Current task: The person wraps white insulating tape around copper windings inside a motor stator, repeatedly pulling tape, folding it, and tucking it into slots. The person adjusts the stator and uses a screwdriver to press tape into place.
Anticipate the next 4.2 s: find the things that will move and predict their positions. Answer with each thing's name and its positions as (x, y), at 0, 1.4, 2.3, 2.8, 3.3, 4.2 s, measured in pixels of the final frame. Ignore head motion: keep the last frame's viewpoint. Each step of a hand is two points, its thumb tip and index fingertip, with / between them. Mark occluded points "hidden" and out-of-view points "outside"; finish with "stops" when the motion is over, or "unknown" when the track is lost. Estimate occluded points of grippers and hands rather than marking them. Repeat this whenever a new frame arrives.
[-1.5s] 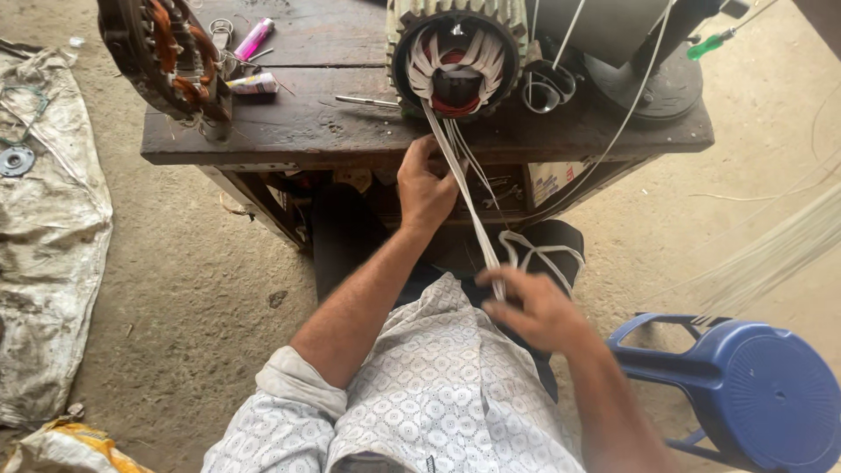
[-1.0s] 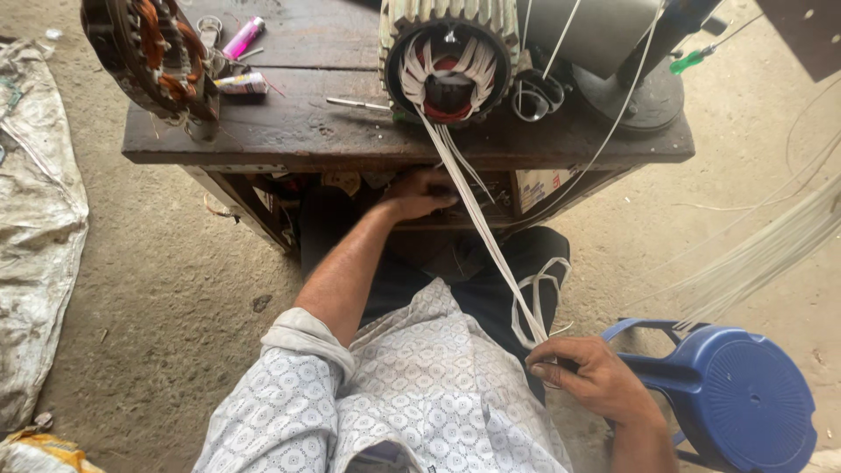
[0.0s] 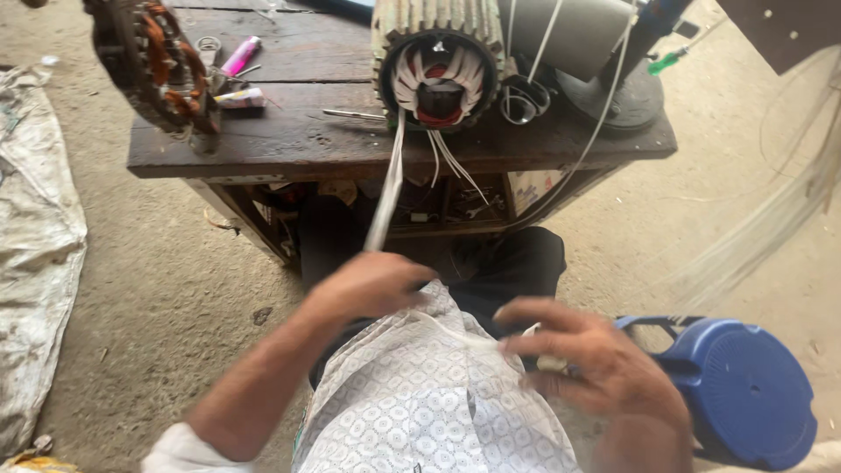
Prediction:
white insulating tape: (414, 310) (409, 275) (402, 245) (407, 235) (410, 229) (418, 219)
twisted copper wire needle: hidden (418, 219) (461, 112) (461, 115) (463, 112) hidden
left hand: (428, 305)/(429, 280) (390, 220)/(390, 217) (386, 152)/(367, 121) (365, 120)/(364, 122) (358, 122)/(356, 124) (355, 120)/(352, 122)
right hand: (525, 387)/(510, 357) (449, 220)/(449, 217) (463, 120)/(465, 121) (460, 123)/(459, 124) (461, 119)/(463, 116) (450, 122)/(454, 115)

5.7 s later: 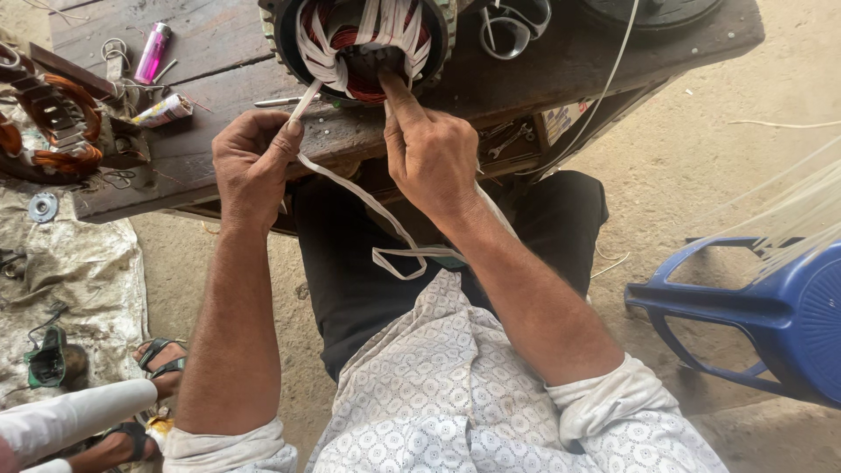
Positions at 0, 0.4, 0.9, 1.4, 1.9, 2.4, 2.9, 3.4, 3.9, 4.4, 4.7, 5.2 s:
white insulating tape: (394, 226) (391, 231) (390, 236) (395, 203) (399, 153) (399, 153) (371, 162) (371, 164) (381, 186) (384, 197) (385, 211) (394, 185)
twisted copper wire needle: hidden hidden hidden hidden (368, 175) (370, 146) hidden hidden hidden hidden hidden hidden
left hand: (298, 124)/(295, 121) (317, 119)/(286, 73) (309, 114)/(296, 74) (312, 120)/(283, 84) (363, 175)/(346, 181) (356, 147)/(341, 159) (354, 127)/(337, 141) (360, 128)/(337, 141) (359, 132)/(335, 145) (355, 130)/(334, 140) (358, 116)/(338, 124) (352, 157)/(335, 130)
right hand: (386, 103)/(387, 68) (368, 80)/(363, 57) (382, 81)/(375, 74) (399, 124)/(392, 84) (393, 190)/(378, 163) (394, 163)/(384, 133) (389, 93)/(393, 54) (384, 87)/(390, 58) (378, 86)/(384, 49) (377, 97)/(376, 74) (371, 77)/(369, 76) (393, 158)/(385, 139)

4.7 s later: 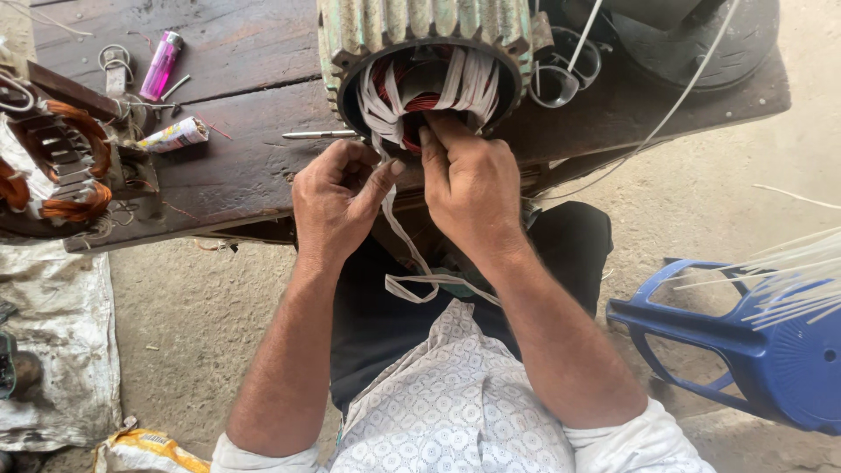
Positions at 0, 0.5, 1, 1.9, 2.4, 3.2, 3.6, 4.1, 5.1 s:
white insulating tape: (407, 244) (416, 214) (416, 214) (416, 214) (423, 209) (422, 226) (422, 226) (414, 263) (386, 271)
green ribbed motor stator: (426, 63) (426, 63) (426, 63) (426, 63) (426, 63) (451, 41) (457, 44) (460, 68) (460, 68)
left hand: (400, 162)/(375, 165) (402, 222)/(385, 191) (419, 253)/(416, 242) (410, 253)/(403, 252) (404, 187)/(391, 181) (406, 170)/(328, 88) (438, 157)/(337, 58) (390, 139)/(363, 116) (359, 96)/(356, 101)
right hand: (425, 130)/(420, 126) (446, 224)/(439, 204) (432, 252)/(447, 238) (455, 249)/(449, 234) (470, 142)/(477, 110) (465, 124)/(461, 115) (443, 114)/(440, 127) (461, 113)/(458, 106) (478, 79)/(479, 79)

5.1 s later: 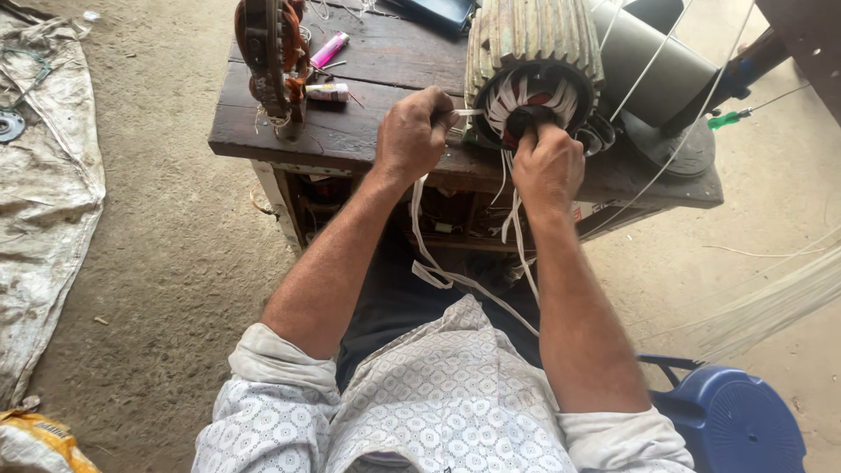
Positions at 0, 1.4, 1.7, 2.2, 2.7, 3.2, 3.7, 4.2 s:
white insulating tape: (422, 247) (433, 256) (446, 249) (445, 259) (440, 290) (352, 321) (505, 246) (452, 301)
twisted copper wire needle: hidden hidden hidden hidden hidden (475, 274) (485, 244) (494, 217)
left hand: (451, 114)/(448, 117) (460, 113)/(460, 117) (445, 111)/(462, 105) (461, 176)/(468, 179) (503, 340)/(523, 332) (440, 262)/(457, 228) (486, 213)/(490, 195) (485, 319)/(477, 327)
right hand: (527, 128)/(526, 130) (526, 140)/(523, 138) (517, 135)/(525, 134) (502, 184)/(517, 160) (459, 310)/(443, 274) (504, 281)/(494, 290) outside (512, 234)/(501, 238)

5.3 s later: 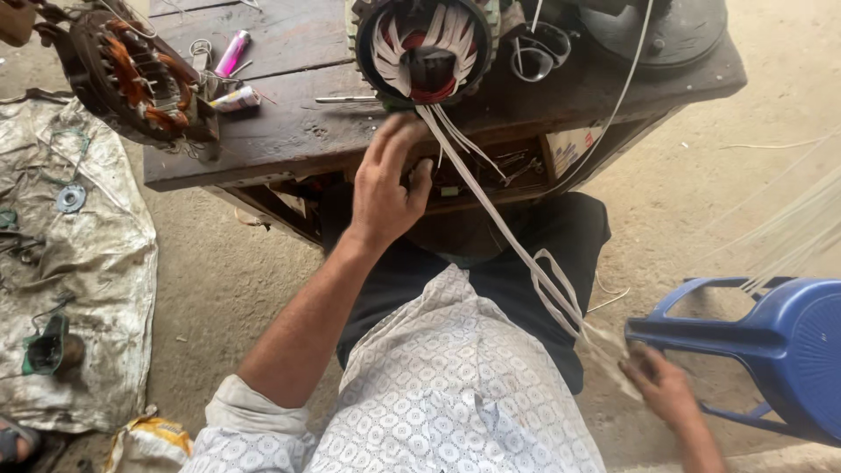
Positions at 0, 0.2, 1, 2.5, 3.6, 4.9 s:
white insulating tape: (526, 258) (524, 261) (485, 288) (427, 152) (425, 169) (426, 163)
left hand: (428, 159)/(426, 124) (461, 196)/(464, 183) (469, 289)/(468, 266) (415, 120)/(416, 133) (404, 128)/(409, 141) (406, 130)/(407, 147)
right hand: (622, 357)/(629, 345) (636, 324)/(630, 298) (621, 243)/(620, 239) (437, 96)/(431, 57) (436, 106)/(432, 70) (435, 100)/(433, 66)

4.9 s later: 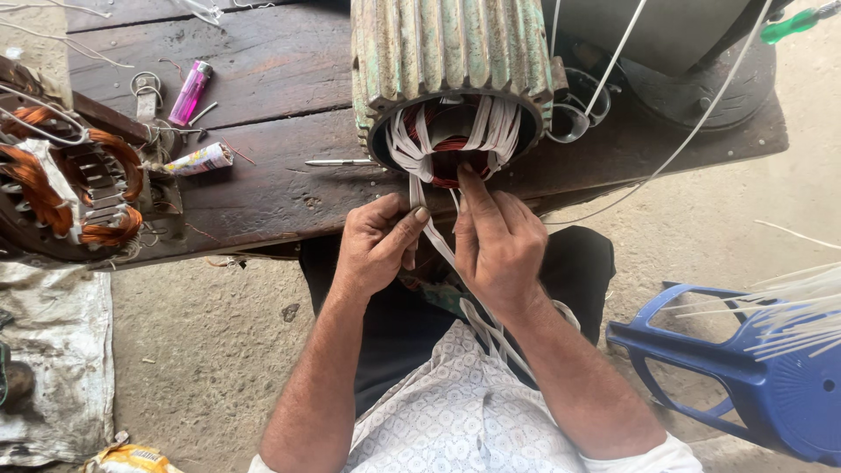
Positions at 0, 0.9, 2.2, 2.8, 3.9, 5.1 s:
white insulating tape: (445, 250) (443, 255) (453, 268) (448, 257) (453, 273) (431, 308)
left hand: (424, 212)/(423, 226) (424, 213)/(422, 227) (423, 211)/(423, 227) (424, 213)/(424, 227) (424, 212)/(421, 229) (399, 215)/(401, 221)
right hand: (467, 202)/(470, 168) (468, 205)/(472, 171) (480, 187)/(484, 150) (469, 197)/(473, 165) (452, 180)/(451, 157) (481, 154)/(483, 155)

